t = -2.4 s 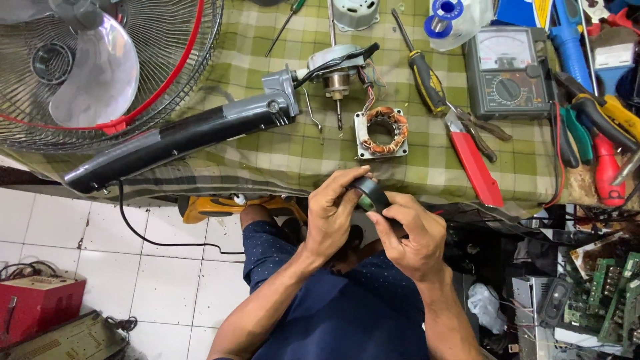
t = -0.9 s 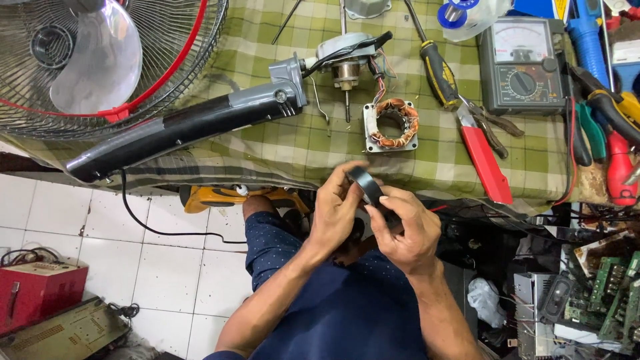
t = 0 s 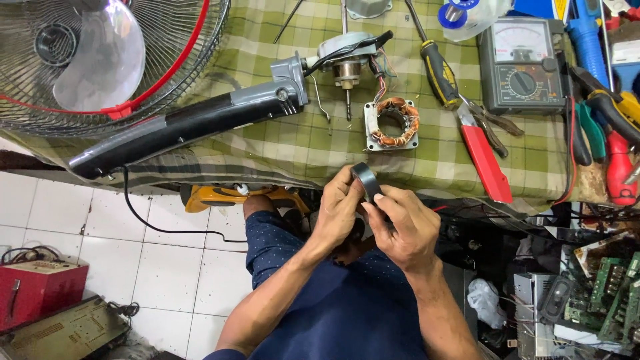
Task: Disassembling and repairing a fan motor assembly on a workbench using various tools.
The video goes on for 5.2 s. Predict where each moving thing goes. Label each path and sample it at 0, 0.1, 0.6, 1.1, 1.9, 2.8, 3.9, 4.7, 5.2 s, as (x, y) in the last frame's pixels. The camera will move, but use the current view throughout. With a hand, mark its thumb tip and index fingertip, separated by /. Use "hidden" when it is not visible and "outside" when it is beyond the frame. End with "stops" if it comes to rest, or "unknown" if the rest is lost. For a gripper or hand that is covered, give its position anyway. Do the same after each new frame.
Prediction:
black electrical tape roll: (367, 183) (367, 183) (373, 186) (373, 190) (372, 189) (373, 191) (376, 187) (384, 209) (375, 215)
left hand: (360, 174)/(372, 172) (361, 174)/(374, 172) (372, 210)/(370, 157) (383, 209)/(375, 162) (385, 208)/(372, 160) (381, 210)/(378, 161) (386, 206)/(378, 156) (403, 225)/(403, 188) (388, 208)/(392, 211)
right hand: (366, 202)/(373, 193) (366, 201)/(375, 194) (377, 200)/(390, 192) (376, 203)/(394, 195) (377, 202)/(387, 198) (393, 199)/(389, 187) (397, 187)/(396, 184) (401, 204)/(399, 203) (499, 162)/(512, 141)

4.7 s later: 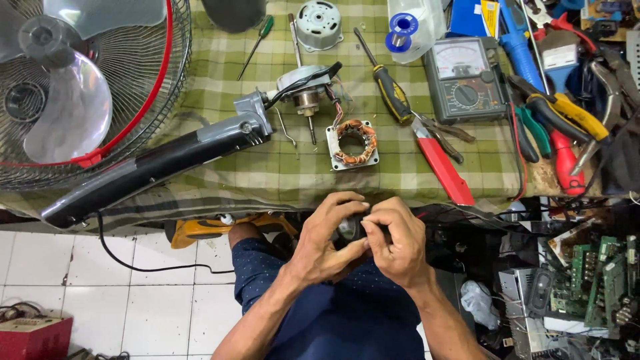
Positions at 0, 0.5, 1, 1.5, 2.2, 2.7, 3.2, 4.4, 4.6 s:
black electrical tape roll: (352, 226) (343, 231) (338, 221) (353, 210) (354, 217) (385, 213) (416, 210) (429, 215) (433, 187)
yellow and black handled pliers: (552, 107) (552, 107) (575, 85) (409, 202) (407, 200) (559, 106) (569, 91) stops
small piece of black tape: hidden hidden hidden hidden (369, 185) (383, 184) (424, 197) hidden hidden
left hand: (371, 239)/(367, 204) (354, 224)/(359, 227) (334, 195)/(350, 197) (352, 183)/(364, 178) (360, 193)/(365, 181) (377, 191)/(384, 181) (418, 204)/(424, 198) (423, 212)/(410, 154) (423, 194)/(407, 131)
right hand: (366, 219)/(365, 218) (451, 170)/(458, 150) (568, 96)/(579, 104) (417, 227)/(425, 204) (423, 208)/(433, 208) (538, 126)/(568, 149) (415, 201)/(418, 193) (405, 229)/(428, 168) (409, 195)/(434, 127)

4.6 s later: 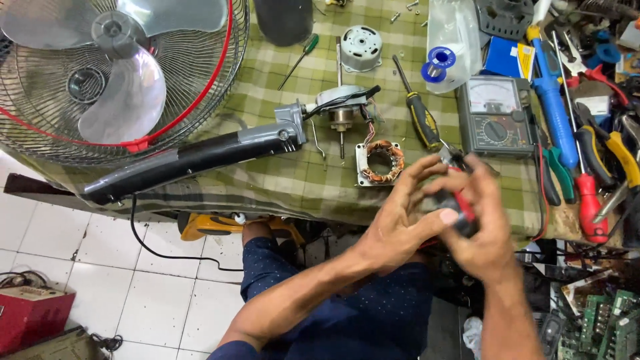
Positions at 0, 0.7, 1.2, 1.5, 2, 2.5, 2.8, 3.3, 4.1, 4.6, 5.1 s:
black electrical tape roll: (456, 213) (517, 125) stops
small piece of black tape: hidden (379, 109) (361, 100) (364, 101) (372, 100) (365, 128) (369, 122) (364, 124) (357, 138) stops
motor stator with copper windings: (380, 163) (370, 165) (364, 165) (368, 164) (372, 159) stops
left hand: (450, 218)/(439, 157) (352, 147)/(355, 129) (358, 151)/(351, 125) (357, 149)/(349, 123) (355, 145)/(348, 119) (351, 139)/(347, 112) (362, 143)/(360, 126) (350, 137)/(355, 137) (349, 142)/(352, 141) (347, 141)/(352, 141) (345, 134)/(353, 139)
right hand: (433, 217)/(466, 156) (374, 153)/(381, 108) (370, 138)/(361, 98) (370, 136)/(364, 101) (380, 116)/(375, 94) (369, 129)/(366, 129) (373, 121)/(371, 120) (365, 124)/(366, 122) (359, 133)/(360, 130) stops

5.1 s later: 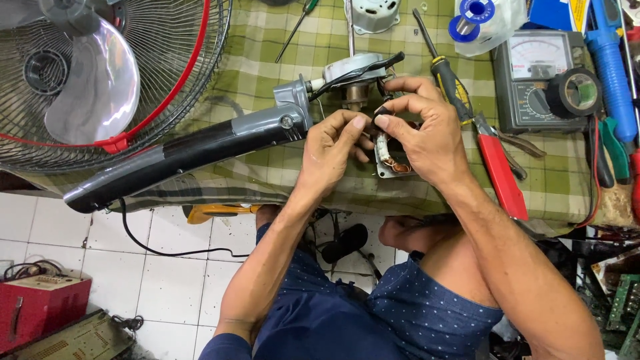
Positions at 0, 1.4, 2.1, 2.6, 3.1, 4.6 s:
small piece of black tape: (378, 116) (374, 131) (368, 129) (370, 125) (371, 127) (366, 135)
left hand: (361, 118)/(370, 122) (371, 125)/(371, 128) (357, 123)/(368, 121) (360, 123)/(369, 107) (365, 130)/(365, 104) (356, 126)/(346, 97)
right hand: (376, 118)/(379, 111) (393, 111)/(402, 85) (377, 127)/(380, 128) (378, 129)/(379, 126) (382, 125)/(378, 124) (365, 164)/(378, 114)

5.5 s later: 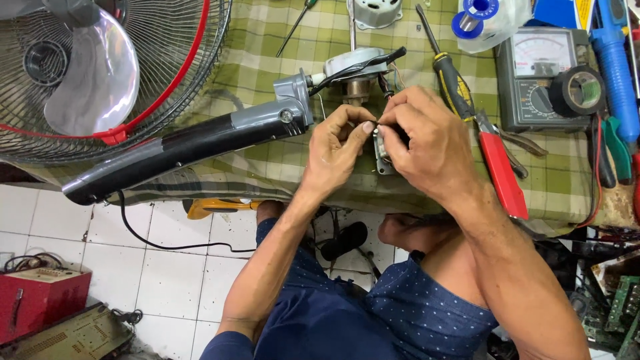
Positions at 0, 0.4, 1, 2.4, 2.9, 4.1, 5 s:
left hand: (368, 123)/(374, 119) (366, 123)/(369, 120) (369, 121)/(368, 112) (370, 125)/(364, 108) (366, 123)/(361, 96) (371, 123)/(373, 121) (359, 120)/(367, 121)
right hand: (384, 124)/(387, 126) (384, 111)/(390, 111) (374, 114)/(379, 112) (377, 119)/(384, 122) (371, 152)/(377, 126) (379, 110)/(386, 116) (376, 125)/(375, 124)

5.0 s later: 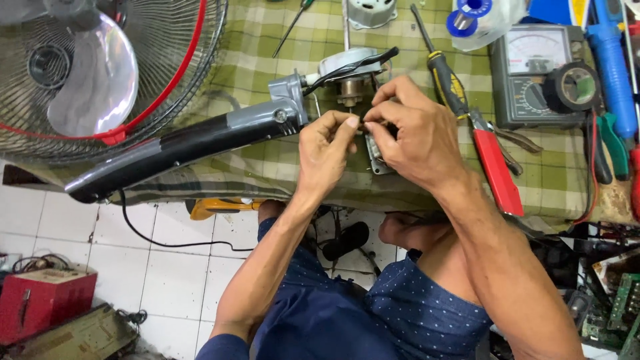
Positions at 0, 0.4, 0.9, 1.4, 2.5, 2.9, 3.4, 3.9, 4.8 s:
left hand: (353, 119)/(361, 120) (352, 127)/(355, 93) (354, 129)/(354, 109) (345, 127)/(324, 98) (362, 125)/(345, 96) (356, 124)/(342, 100) (360, 132)/(341, 87) (358, 129)/(347, 90) (355, 125)/(367, 123)
right hand: (370, 124)/(369, 123) (368, 123)/(368, 123) (366, 122)/(368, 125) (362, 143)/(369, 125) (367, 113)/(375, 117) (370, 122)/(373, 126) (370, 123)/(370, 123) (375, 126)/(374, 131) (403, 140)/(387, 110)

